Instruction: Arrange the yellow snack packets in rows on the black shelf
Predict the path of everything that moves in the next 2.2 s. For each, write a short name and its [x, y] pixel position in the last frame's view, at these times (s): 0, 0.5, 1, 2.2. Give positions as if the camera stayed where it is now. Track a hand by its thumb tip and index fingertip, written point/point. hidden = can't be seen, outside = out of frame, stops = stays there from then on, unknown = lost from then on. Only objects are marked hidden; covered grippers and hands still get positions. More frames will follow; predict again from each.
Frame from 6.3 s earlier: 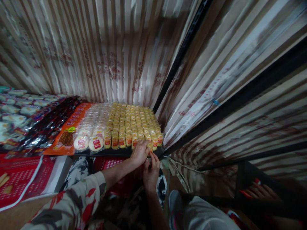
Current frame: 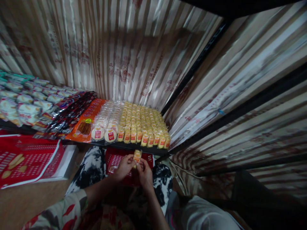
yellow snack packet: [137, 157] [137, 143] [138, 139] [139, 140]
left hand: [135, 161]/[136, 157] [134, 148]/[135, 144] [135, 144]/[135, 140] [136, 143]/[138, 144]
right hand: [137, 162]/[137, 160] [138, 149]/[139, 148] [142, 146]/[142, 142] [144, 150]/[144, 140]

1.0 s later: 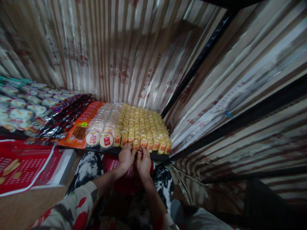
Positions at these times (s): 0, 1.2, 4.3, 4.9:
left hand: [133, 150]/[133, 146] [134, 149]/[136, 150] [126, 166]/[127, 165] [137, 171]/[136, 170]
right hand: [140, 152]/[140, 147] [143, 156]/[143, 145] [130, 161]/[130, 160] [140, 175]/[138, 172]

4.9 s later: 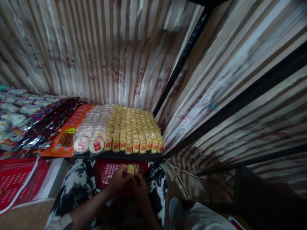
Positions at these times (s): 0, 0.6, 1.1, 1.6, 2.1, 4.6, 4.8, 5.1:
yellow snack packet: [130, 169] [135, 159] [121, 146] stops
left hand: [130, 174]/[129, 173] [134, 164]/[134, 159] [119, 150]/[118, 145] [119, 150]/[118, 144] [120, 150]/[120, 148] unknown
right hand: [134, 177]/[132, 174] [138, 172]/[136, 165] [122, 160]/[122, 151] [123, 159]/[122, 151] [128, 157]/[128, 148] unknown

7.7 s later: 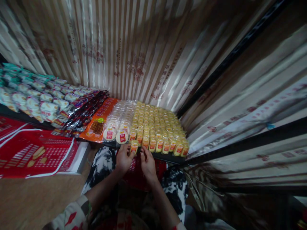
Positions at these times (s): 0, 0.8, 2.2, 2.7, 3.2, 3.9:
left hand: [132, 151]/[132, 146] [137, 146]/[135, 146] [135, 174]/[138, 173] [140, 176]/[142, 176] [137, 173]/[140, 173] [140, 167]/[139, 163]

